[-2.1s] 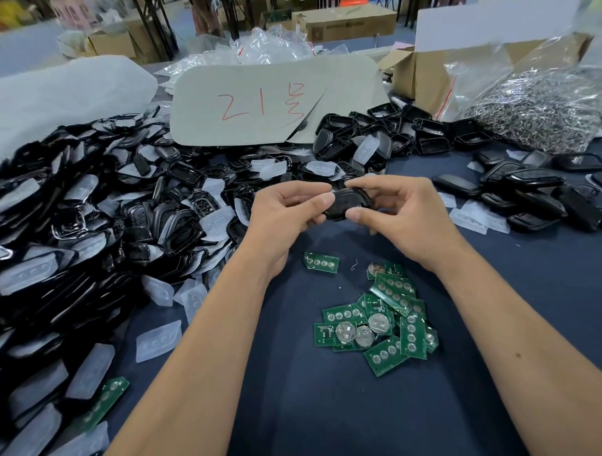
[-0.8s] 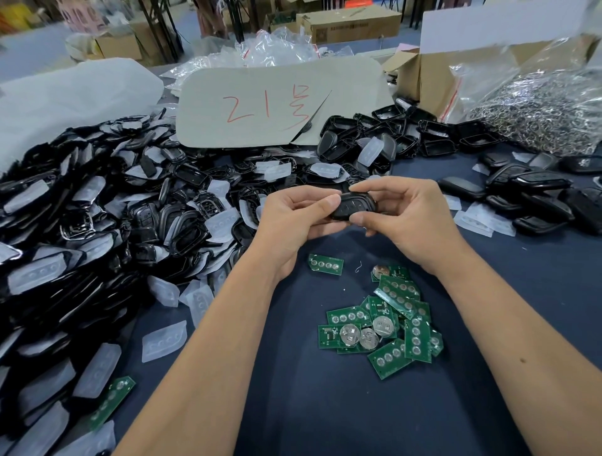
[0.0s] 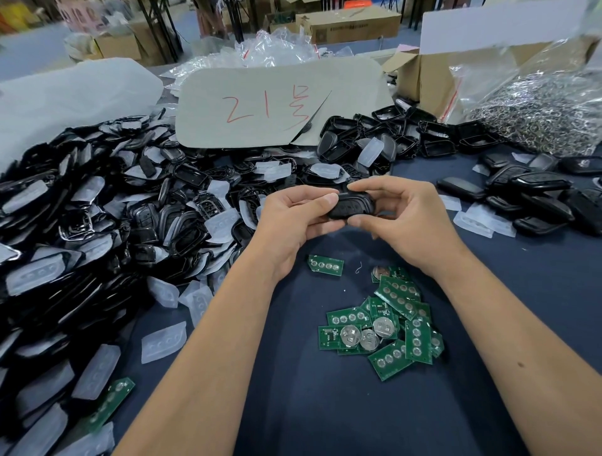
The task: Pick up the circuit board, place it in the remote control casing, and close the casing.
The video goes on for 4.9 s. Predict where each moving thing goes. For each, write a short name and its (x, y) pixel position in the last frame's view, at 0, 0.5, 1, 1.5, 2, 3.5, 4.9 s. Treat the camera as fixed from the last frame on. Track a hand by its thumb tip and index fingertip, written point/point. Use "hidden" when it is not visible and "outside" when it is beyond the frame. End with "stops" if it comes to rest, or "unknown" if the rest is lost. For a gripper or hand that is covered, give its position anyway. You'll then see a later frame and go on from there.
left hand: (332, 200)/(338, 199) (330, 199)/(337, 199) (338, 208)/(340, 198) (343, 210)/(340, 191) (343, 208)/(341, 188) (323, 196)/(340, 190) (329, 190)/(337, 196)
right hand: (349, 220)/(351, 189) (352, 217)/(349, 188) (360, 198)/(356, 189) (363, 200)/(359, 188) (363, 203)/(362, 189) (353, 213)/(351, 182) (349, 220)/(347, 189)

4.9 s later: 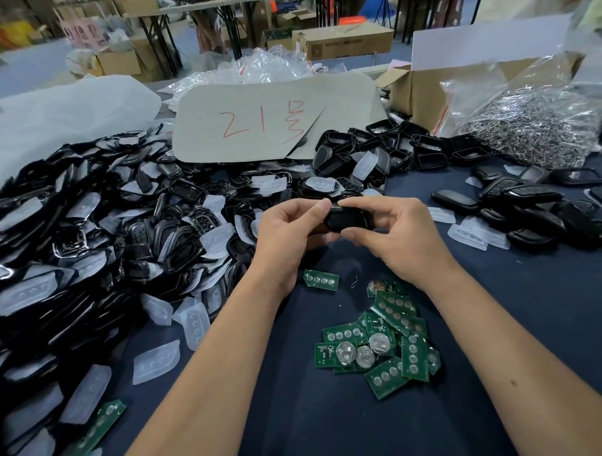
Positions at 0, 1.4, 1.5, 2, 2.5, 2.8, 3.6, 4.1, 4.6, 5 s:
black remote casing half with circuit board: (347, 221) (347, 213) (346, 213) (345, 215) (347, 213) (331, 204) (326, 224) (327, 230) (311, 223) (229, 188)
black remote cover with silicone pad: (347, 216) (347, 208) (346, 208) (345, 210) (355, 204) (366, 202) (363, 208) (360, 210) (353, 217) (353, 217)
left hand: (323, 204)/(331, 210) (337, 225)/(334, 206) (336, 224)/(334, 204) (334, 215)/(331, 211) (356, 226)/(337, 225) (331, 220)/(325, 205) (323, 213)/(324, 193) (329, 220)/(332, 203) (307, 209)/(310, 192) (227, 186)/(227, 172)
right hand: (343, 233)/(341, 203) (355, 214)/(352, 198) (354, 214)/(353, 199) (357, 209)/(350, 193) (355, 205)/(348, 213) (375, 199)/(352, 197) (371, 202)/(348, 203) (363, 212)/(361, 204) (347, 187)/(344, 187) (268, 176)/(250, 166)

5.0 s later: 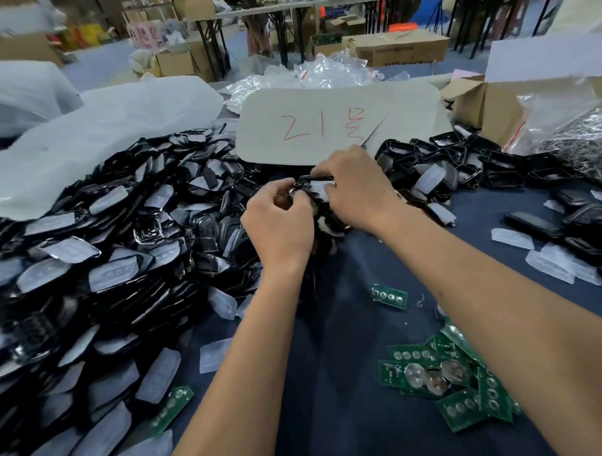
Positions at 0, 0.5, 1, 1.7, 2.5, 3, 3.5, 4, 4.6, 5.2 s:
black remote casing half with circuit board: (299, 193) (166, 196) (170, 196) (412, 253) (412, 263) (412, 263) (412, 263) (409, 260) (394, 226) (414, 226)
black remote cover with silicone pad: hidden hidden hidden (429, 213) (420, 216) (422, 217) (427, 206) (451, 209) (430, 224) (423, 222)
left hand: (296, 190)/(295, 176) (153, 194)/(146, 183) (157, 195)/(150, 183) (414, 243)/(416, 225) (405, 227)/(404, 225) (406, 227)/(405, 225) (408, 224)/(414, 222) (419, 251)/(396, 238) (390, 227)/(379, 213) (413, 233)/(407, 228)
right hand: (331, 183)/(313, 171) (215, 180)/(220, 175) (226, 185)/(219, 182) (432, 208)/(431, 201) (428, 220)/(437, 205) (437, 223)/(437, 208) (418, 215)/(432, 203) (458, 205)/(449, 197) (445, 222)/(421, 211) (423, 225)/(423, 213)

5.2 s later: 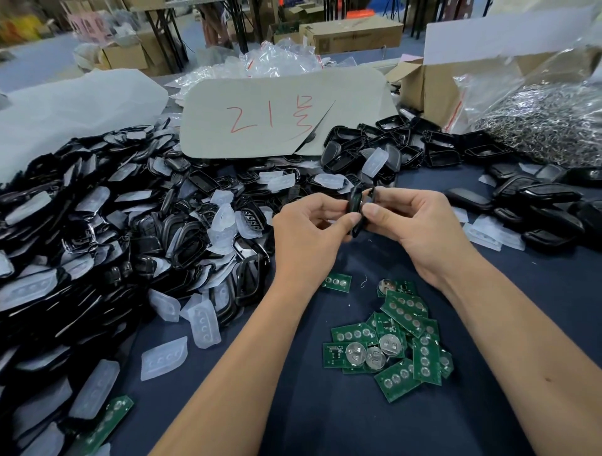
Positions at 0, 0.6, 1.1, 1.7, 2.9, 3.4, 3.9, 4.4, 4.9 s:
black remote casing half with circuit board: (354, 209) (359, 207) (356, 227) (352, 225) (351, 221) (355, 213) (356, 212) (353, 220) (340, 202)
black remote cover with silicone pad: (363, 205) (365, 200) (357, 222) (353, 221) (351, 216) (355, 208) (356, 207) (353, 216) (339, 196)
left hand: (355, 217)/(349, 211) (362, 227)/(364, 212) (338, 217)/(349, 219) (335, 207)/(348, 218) (340, 214)/(350, 209) (348, 219)/(345, 204) (343, 218)/(341, 203) (340, 226)/(343, 213) (347, 211)/(331, 185)
right hand: (363, 208)/(362, 196) (357, 206)/(370, 195) (357, 237)/(352, 206) (355, 235)/(353, 206) (362, 207)/(353, 203) (363, 215)/(360, 199) (362, 216)/(362, 200) (347, 228)/(353, 212) (362, 198)/(355, 198)

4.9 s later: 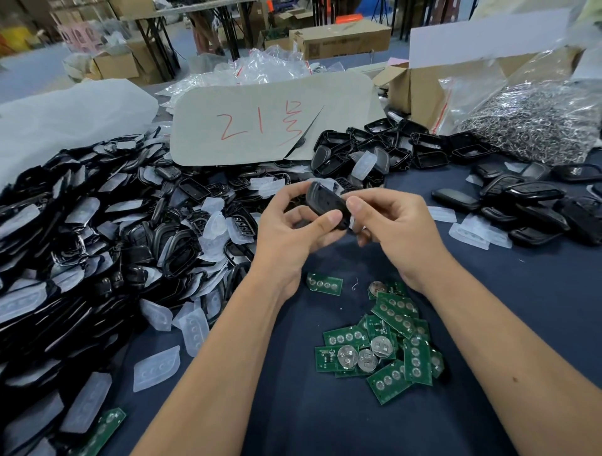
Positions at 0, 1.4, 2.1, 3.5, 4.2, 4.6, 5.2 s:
black remote casing half with circuit board: (328, 206) (341, 213) (515, 189) hidden hidden hidden hidden
black remote cover with silicone pad: (328, 200) (342, 208) (515, 184) hidden hidden hidden hidden
green circuit board: (325, 284) (325, 284) (325, 284) (328, 284) (350, 208) (335, 219) (336, 220)
black remote casing half: hidden hidden hidden (288, 216) (333, 223) stops
left hand: (337, 215)/(320, 190) (318, 206)/(329, 211) (457, 205)/(460, 201) (288, 215)/(294, 203) (320, 214)/(307, 222) (319, 211)/(310, 223) (328, 214)/(315, 223)
right hand: (350, 202)/(343, 202) (353, 201)/(368, 226) (506, 180)/(516, 167) (312, 285)/(318, 267) (358, 199)/(359, 202) (341, 209)/(350, 211) (337, 211)/(352, 217)

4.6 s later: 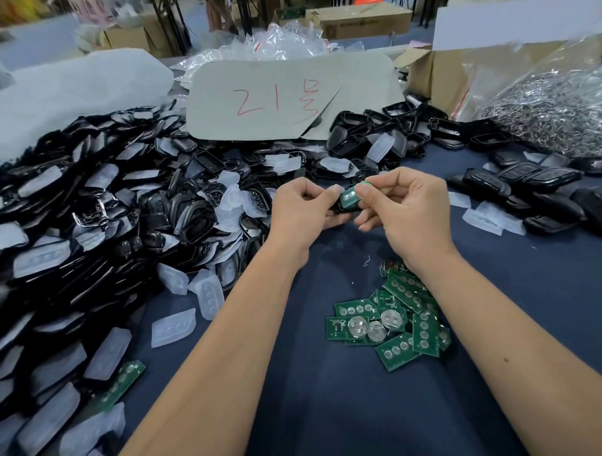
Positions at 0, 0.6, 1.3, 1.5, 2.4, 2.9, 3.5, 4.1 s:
green circuit board: (351, 196) (351, 198) (353, 196) (353, 197) (354, 199) (357, 213) stops
black remote casing half: (345, 202) (350, 203) (351, 200) (350, 201) (353, 197) (357, 214) (355, 213) (353, 212)
left hand: (334, 189)/(324, 201) (343, 192)/(330, 201) (341, 190)/(329, 200) (341, 192)/(329, 201) (344, 206)/(326, 199) (344, 206)/(329, 208) (178, 127)/(186, 153) (93, 156)/(108, 168)
right hand: (357, 187)/(366, 189) (353, 189)/(368, 195) (356, 186)/(368, 190) (355, 188)/(367, 190) (352, 191)/(376, 194) (365, 207)/(374, 208) (220, 160)/(228, 164) (152, 167)/(143, 176)

